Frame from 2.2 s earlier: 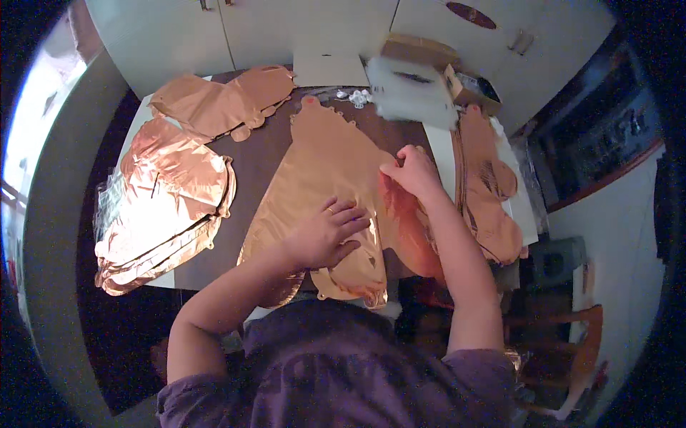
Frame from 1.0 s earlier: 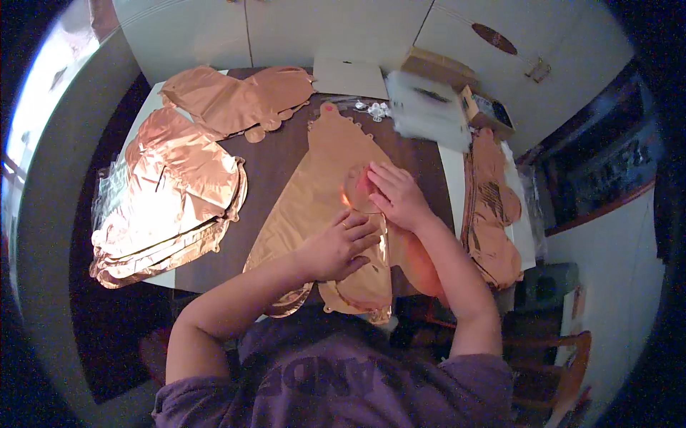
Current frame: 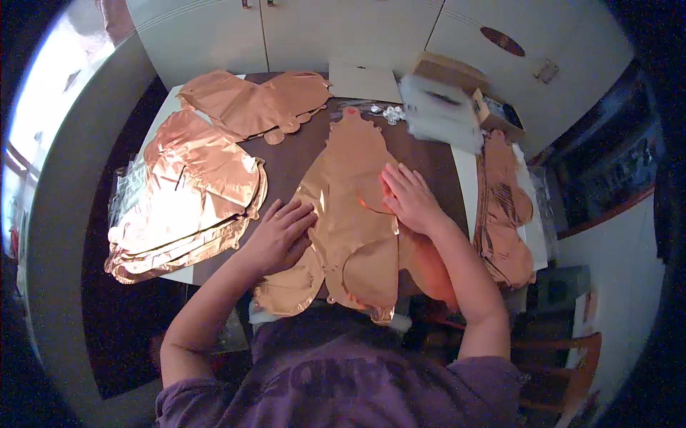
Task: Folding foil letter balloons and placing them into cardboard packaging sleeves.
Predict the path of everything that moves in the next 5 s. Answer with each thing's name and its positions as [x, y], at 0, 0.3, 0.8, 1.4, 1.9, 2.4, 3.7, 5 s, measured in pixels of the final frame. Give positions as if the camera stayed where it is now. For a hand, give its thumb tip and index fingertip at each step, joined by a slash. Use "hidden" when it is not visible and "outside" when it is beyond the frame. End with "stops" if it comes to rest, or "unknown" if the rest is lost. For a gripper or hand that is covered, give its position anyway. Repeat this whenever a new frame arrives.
left hand: [306, 241]/[314, 216] [306, 236]/[313, 211] [368, 247]/[371, 204] [367, 249]/[371, 204] [344, 235]/[364, 199] [342, 210]/[344, 181] [381, 213]/[386, 196] [273, 300]/[279, 307]
right hand: [385, 200]/[386, 171] [386, 200]/[386, 172] [385, 197]/[383, 171] [442, 262]/[457, 266] [397, 217]/[400, 202] [379, 219]/[387, 186] [367, 253]/[381, 213] [379, 226]/[385, 187]

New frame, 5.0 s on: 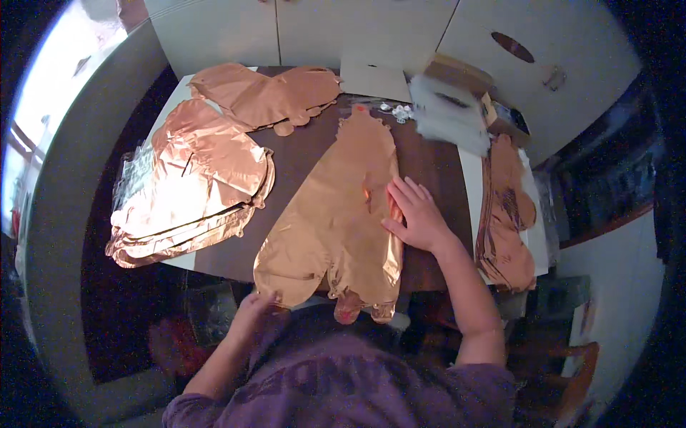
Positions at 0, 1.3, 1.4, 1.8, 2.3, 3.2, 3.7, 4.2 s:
rose-gold foil letter balloon bundle: [348, 214] [370, 206] [374, 205] [375, 208] [374, 205] [375, 199] [375, 193] [371, 190]
left hand: [274, 291]/[280, 298] [361, 238]/[356, 195] [358, 230]/[358, 192] [350, 223]/[363, 191] [349, 178]/[353, 154] [378, 240]/[360, 193] stops
right hand: [385, 222]/[392, 184] [372, 241]/[380, 236] [348, 272]/[353, 263] [336, 273]/[340, 246] [329, 291]/[335, 254] [392, 104]/[393, 100] [399, 107]/[399, 108] [348, 82]/[345, 82]

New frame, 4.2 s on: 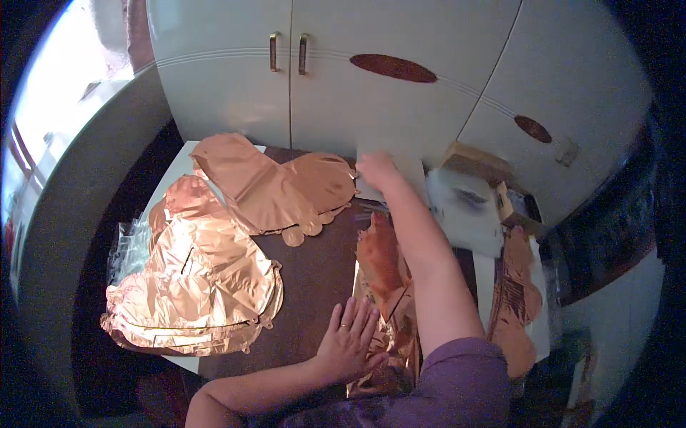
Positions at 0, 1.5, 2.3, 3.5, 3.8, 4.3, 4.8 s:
rose-gold foil letter balloon bundle: [384, 302] [390, 323] [386, 327] [375, 364] [377, 379] [373, 390] [375, 390]
FALL printed cardboard card: [391, 180] [405, 159] [419, 176] [387, 347] [385, 361] [379, 371] [375, 370]
left hand: [385, 353]/[372, 309] [387, 363]/[378, 319] [384, 354]/[374, 313] [348, 353]/[364, 330] [344, 370]/[363, 354] [333, 385]/[355, 368] [341, 390]/[351, 378]
right hand: [364, 168]/[361, 166] [421, 163]/[422, 154] [443, 192]/[440, 198] [402, 397]/[401, 371] [403, 397]/[400, 385] [400, 402]/[397, 393] [404, 396]/[402, 389]

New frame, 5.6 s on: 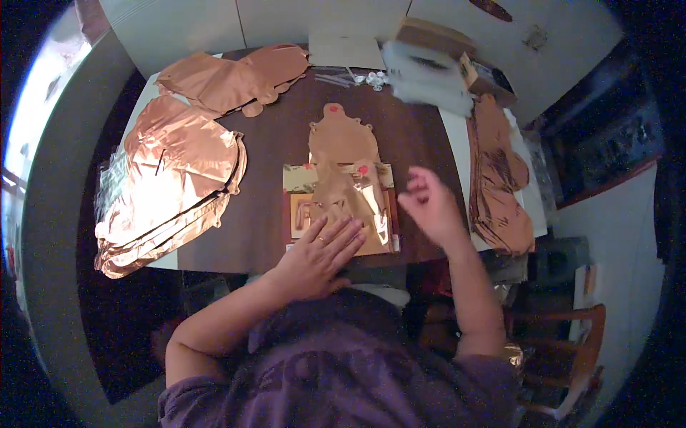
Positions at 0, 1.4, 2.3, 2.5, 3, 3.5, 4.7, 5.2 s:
rose-gold foil letter balloon bundle: [347, 187] [350, 151] [348, 156] [343, 210] [354, 217] [347, 218] [382, 203] [365, 204]
FALL printed cardboard card: [340, 209] [353, 216] [355, 226] [355, 231] [357, 235] [351, 240] [385, 214] [370, 220]
left hand: [346, 284]/[363, 233] [344, 242]/[331, 199] [351, 234]/[354, 201] [343, 246]/[348, 218] [342, 231]/[346, 176] [332, 249]/[338, 197] [375, 235]/[366, 193] [356, 243]/[352, 197]
right hand: [399, 198]/[411, 167] [400, 188]/[410, 191] [360, 161]/[367, 160] [381, 209]/[367, 195] [382, 220]/[368, 201] [346, 234]/[361, 184] [384, 222]/[374, 213] [384, 244]/[392, 215]

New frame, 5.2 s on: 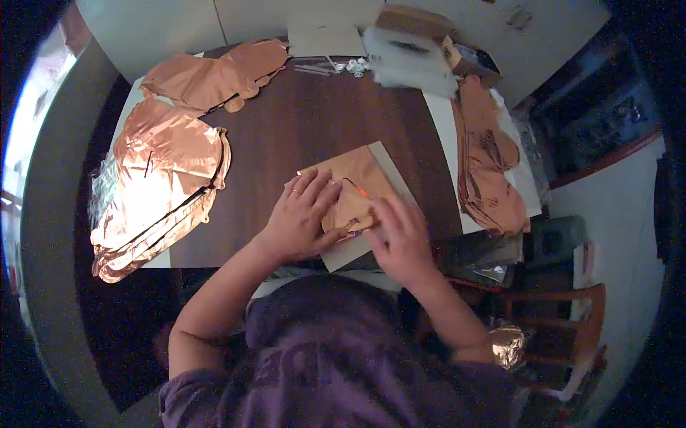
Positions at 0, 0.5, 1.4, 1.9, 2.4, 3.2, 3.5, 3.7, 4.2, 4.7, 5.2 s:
rose-gold foil letter balloon bundle: [349, 190] [350, 192] [367, 228] [365, 238] [361, 215] [333, 229] [334, 196] [333, 190] [340, 181] [347, 177] [340, 174]
FALL printed cardboard card: [356, 205] [356, 206] [359, 242] [355, 249] [352, 241] [336, 254] [333, 231] [330, 230] [332, 225] [335, 221] [328, 217]
left hand: [343, 230]/[337, 184] [326, 227]/[319, 176] [359, 259]/[355, 205] [357, 266]/[358, 210] [312, 244]/[247, 152] [300, 231]/[270, 178] [300, 211]/[275, 162] [317, 266]/[321, 220] [310, 260]/[324, 237] [303, 251]/[318, 230] [290, 207]/[287, 182]
right hand: [372, 229]/[377, 200] [356, 252]/[365, 204] [397, 265]/[392, 263] [399, 263]/[390, 252] [400, 278]/[399, 270] [395, 267]/[402, 238] [397, 238]/[405, 220] [387, 247]/[389, 227] [373, 250]/[374, 230] [370, 248]/[372, 228] [367, 237]/[367, 218]

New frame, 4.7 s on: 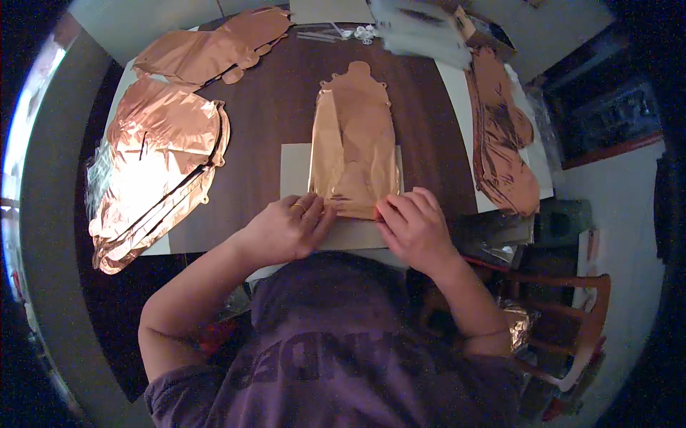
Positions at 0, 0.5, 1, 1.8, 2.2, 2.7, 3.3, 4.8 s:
rose-gold foil letter balloon bundle: [356, 150] [349, 146] [350, 148] [346, 146] [344, 147] [339, 144] [339, 145] [346, 150]
left hand: [310, 230]/[326, 207] [295, 183]/[290, 156] [310, 183]/[291, 144] [309, 188]/[289, 141] [301, 179]/[288, 145] [295, 175]/[279, 139] [293, 172]/[277, 141] [298, 187]/[282, 140]
right hand: [381, 226]/[383, 204] [379, 214]/[378, 194] [399, 192]/[405, 191] [379, 176]/[381, 190] [379, 179]/[379, 192] [382, 198]/[384, 200] [374, 206]/[376, 215] [375, 218]/[378, 225]

